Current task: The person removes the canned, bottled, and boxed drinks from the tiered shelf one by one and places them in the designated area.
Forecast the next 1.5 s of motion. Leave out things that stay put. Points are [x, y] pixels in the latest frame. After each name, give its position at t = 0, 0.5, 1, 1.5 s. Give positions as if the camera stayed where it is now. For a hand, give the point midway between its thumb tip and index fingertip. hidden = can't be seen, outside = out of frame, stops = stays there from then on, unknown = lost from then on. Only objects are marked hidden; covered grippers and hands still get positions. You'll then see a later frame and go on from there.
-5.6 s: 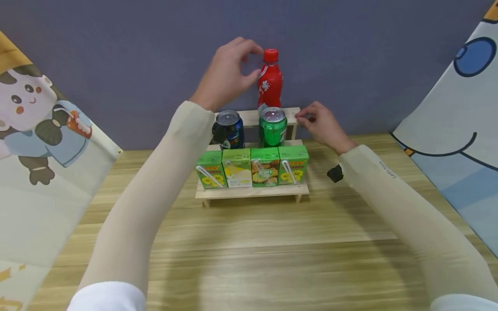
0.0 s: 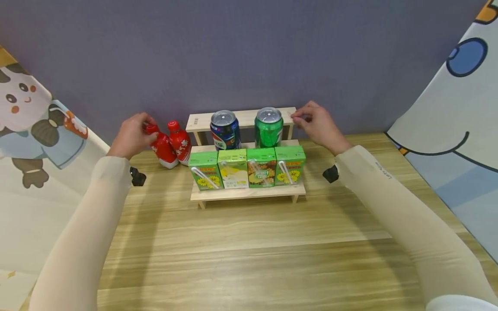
left hand: [155, 130] [163, 121] [191, 116] [212, 118]

